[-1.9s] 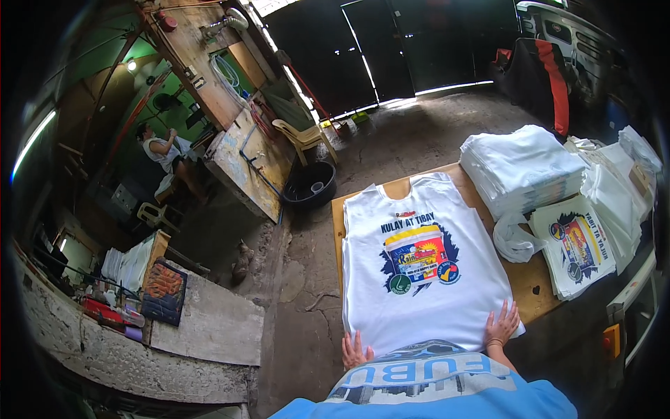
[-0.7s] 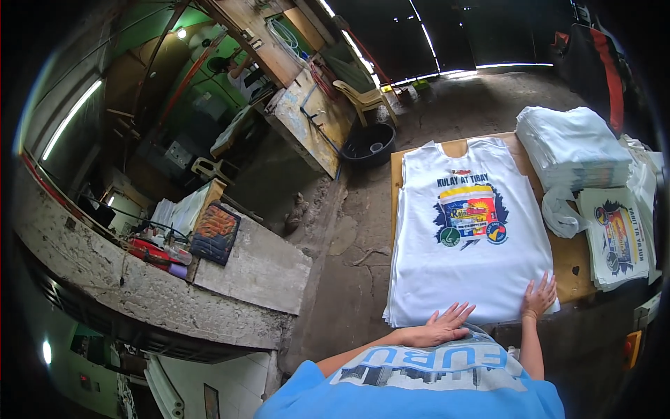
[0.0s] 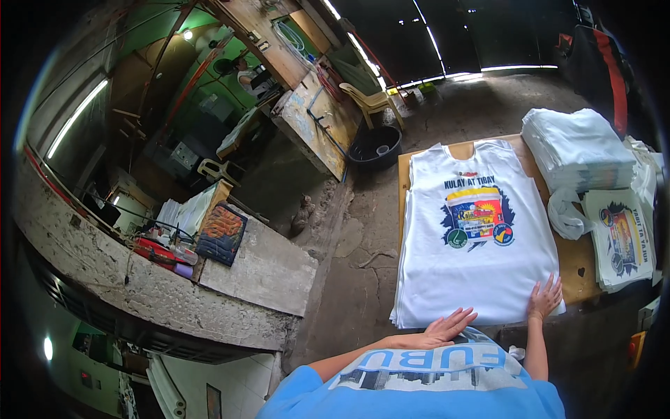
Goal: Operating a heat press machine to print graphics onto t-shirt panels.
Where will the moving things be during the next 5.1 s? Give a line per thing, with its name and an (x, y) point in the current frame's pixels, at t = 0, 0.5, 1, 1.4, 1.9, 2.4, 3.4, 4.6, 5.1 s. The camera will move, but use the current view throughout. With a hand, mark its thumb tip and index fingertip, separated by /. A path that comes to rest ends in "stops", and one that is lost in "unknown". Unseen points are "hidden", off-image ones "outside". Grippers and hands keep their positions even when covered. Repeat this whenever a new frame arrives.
left hand: (450, 345)/(473, 315) (462, 343)/(470, 314) (467, 327)/(451, 330) (441, 342)/(424, 341) (456, 351)/(435, 350) (443, 386)/(474, 363) outside unknown
right hand: (541, 284)/(554, 274) (540, 283)/(554, 274) (540, 283)/(554, 273) (541, 283)/(554, 273) (540, 290)/(554, 281) (498, 364)/(509, 354) outside outside outside

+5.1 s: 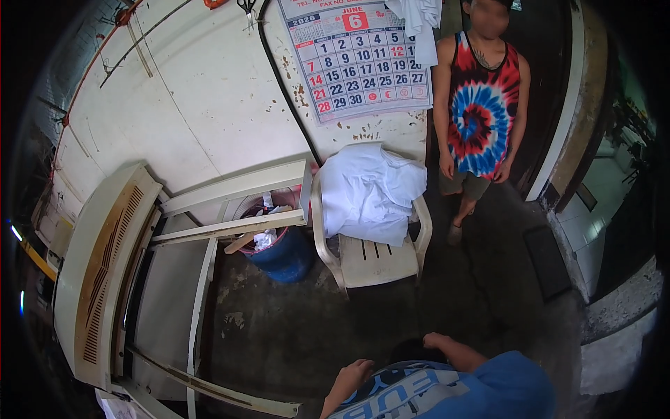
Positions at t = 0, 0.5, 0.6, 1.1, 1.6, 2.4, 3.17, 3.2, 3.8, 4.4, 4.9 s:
left hand: (370, 371)/(373, 363) (371, 371)/(373, 363) (371, 372)/(373, 363) (372, 373)/(373, 366) (387, 366)/(389, 359) (427, 300)/(431, 294) (395, 330)/(391, 327) (393, 335)/(389, 333) (333, 404)/(328, 397) (404, 404)/(403, 395) (368, 391)/(364, 385)
right hand: (425, 346)/(424, 344) (426, 346)/(425, 345) (426, 347)/(425, 346) (425, 347)/(424, 345) (437, 347)/(437, 345) (429, 290)/(428, 290) (389, 308)/(388, 308) (389, 309)/(388, 309) (423, 350)/(423, 348) (449, 343)/(449, 340) (380, 348)/(378, 347)

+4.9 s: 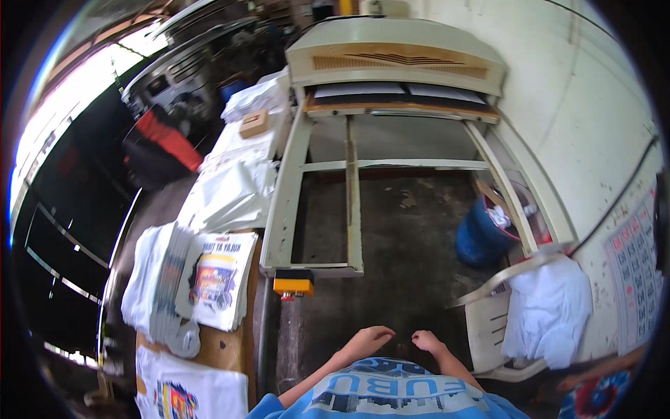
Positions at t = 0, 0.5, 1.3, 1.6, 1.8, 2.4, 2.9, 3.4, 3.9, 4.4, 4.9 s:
white t-shirt panel: (358, 90) (358, 90) (358, 90) (358, 90) (358, 90) (358, 90) (369, 157) (367, 155) (364, 184) (360, 216) (360, 216)
white t-shirt panel: (445, 93) (445, 93) (445, 93) (445, 93) (445, 93) (445, 93) (445, 93) (445, 93) (445, 93) (445, 93) (489, 150)
left hand: (391, 338)/(394, 333) (434, 338)/(436, 332) (394, 350)/(399, 345) (351, 333)/(356, 330) (357, 324)/(362, 322) (269, 249)/(271, 245) (297, 210)/(291, 210) (296, 216)/(295, 216) (273, 245)/(269, 245) (269, 264)/(271, 261) (276, 265)/(275, 258)
right hand: (412, 343)/(412, 340) (454, 347)/(453, 347) (408, 353)/(409, 351) (409, 361)/(409, 359) (399, 389)/(401, 389) (456, 346)/(453, 348) (453, 207)/(458, 212) (446, 200)/(450, 199) (463, 227)/(465, 230) (486, 257)/(489, 259) (470, 206)/(474, 206)

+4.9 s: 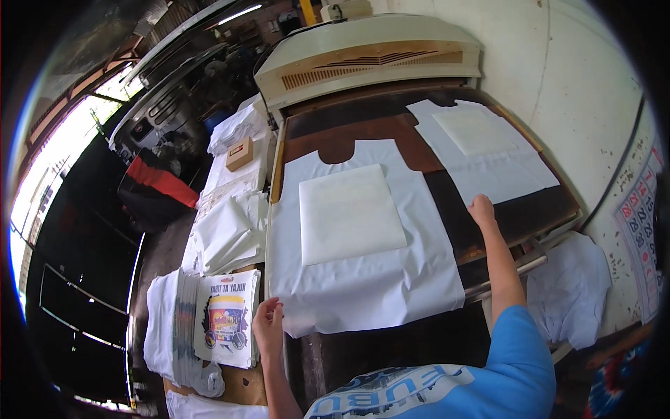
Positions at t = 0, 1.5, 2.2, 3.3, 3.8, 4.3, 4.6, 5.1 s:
white t-shirt panel: (482, 148) (477, 207) stops
transfer paper sheet: (350, 214) (351, 218) (353, 209) (312, 263) (292, 268) (287, 309) (254, 328) (212, 291)
transfer paper sheet: (472, 131) (472, 131) (472, 131) (379, 248) (354, 264) (306, 299) (272, 313) (227, 282)
left hand: (277, 308)/(276, 300) (302, 253)/(303, 250) (313, 258)/(314, 258) (322, 300)/(327, 301) (320, 309)/(324, 310) (282, 350)/(286, 350) (246, 360)/(251, 362) (225, 377)/(230, 373)
right hand: (470, 207)/(474, 206) (488, 308)/(490, 309) (487, 253)/(489, 248) (347, 304)/(346, 304) (351, 327)/(355, 329) (319, 331)/(309, 332) (255, 323)/(257, 319) (195, 241)/(198, 242)

